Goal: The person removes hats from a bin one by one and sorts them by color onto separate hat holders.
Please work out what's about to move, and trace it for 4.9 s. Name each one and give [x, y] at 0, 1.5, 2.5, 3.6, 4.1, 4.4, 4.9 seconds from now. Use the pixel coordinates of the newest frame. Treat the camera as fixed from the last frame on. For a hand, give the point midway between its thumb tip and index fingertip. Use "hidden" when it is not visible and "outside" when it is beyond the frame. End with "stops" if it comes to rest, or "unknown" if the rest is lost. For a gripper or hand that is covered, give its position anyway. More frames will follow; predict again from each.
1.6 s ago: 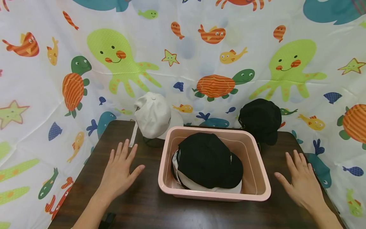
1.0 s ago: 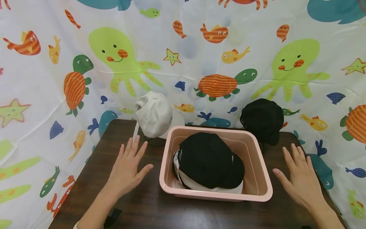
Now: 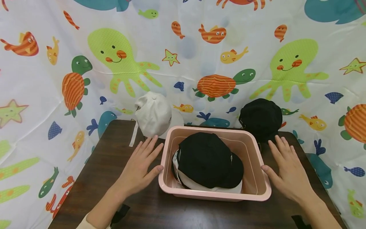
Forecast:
right hand: [263, 153] [237, 152] [224, 157] [219, 159] stops

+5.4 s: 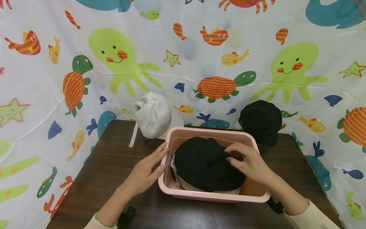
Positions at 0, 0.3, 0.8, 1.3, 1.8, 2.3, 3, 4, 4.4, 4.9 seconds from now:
black baseball cap: [208, 165] [210, 163] [213, 158] [218, 151] [231, 137] [250, 122] [269, 107] [273, 113] [272, 115] [269, 117]
right hand: [224, 156] [227, 154] [231, 147] [238, 140] [256, 127] [278, 111] [295, 94] [293, 101] [291, 104] [288, 106]

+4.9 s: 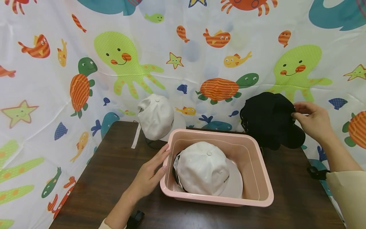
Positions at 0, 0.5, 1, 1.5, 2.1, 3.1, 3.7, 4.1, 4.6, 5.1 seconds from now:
black baseball cap: [272, 119] [269, 121] stops
right hand: [292, 109] [289, 112] [286, 118] [288, 117] [291, 114] [268, 126] [252, 135] [242, 142] [230, 150] [222, 157]

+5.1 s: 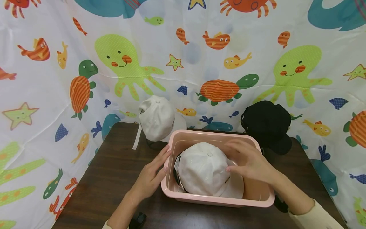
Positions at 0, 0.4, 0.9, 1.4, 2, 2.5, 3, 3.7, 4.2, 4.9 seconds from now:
white baseball cap with black lettering: [209, 170] [209, 170] [209, 170] [208, 171] [210, 170] [213, 167] [216, 164] [221, 150] [218, 139] [209, 121]
right hand: [223, 158] [218, 164] [216, 165] [217, 168] [220, 165] [223, 159] [228, 152] [231, 137] [229, 124] [219, 105]

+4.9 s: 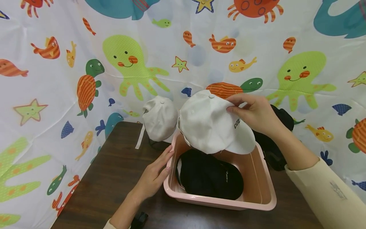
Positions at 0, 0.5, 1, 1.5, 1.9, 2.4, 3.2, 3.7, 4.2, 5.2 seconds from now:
white baseball cap with black lettering: [214, 123] [209, 113] [198, 105] [187, 101] [179, 99] [172, 102] [166, 108] [166, 112] [165, 114] [162, 117]
right hand: [224, 107] [220, 97] [208, 88] [199, 84] [189, 81] [180, 85] [173, 92] [172, 94] [171, 97] [170, 108]

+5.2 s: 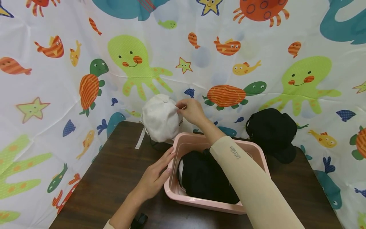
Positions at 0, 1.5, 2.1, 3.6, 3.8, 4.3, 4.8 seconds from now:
right hand: [173, 109] [185, 101] [200, 109] [222, 149] [221, 156] [216, 166] [214, 172]

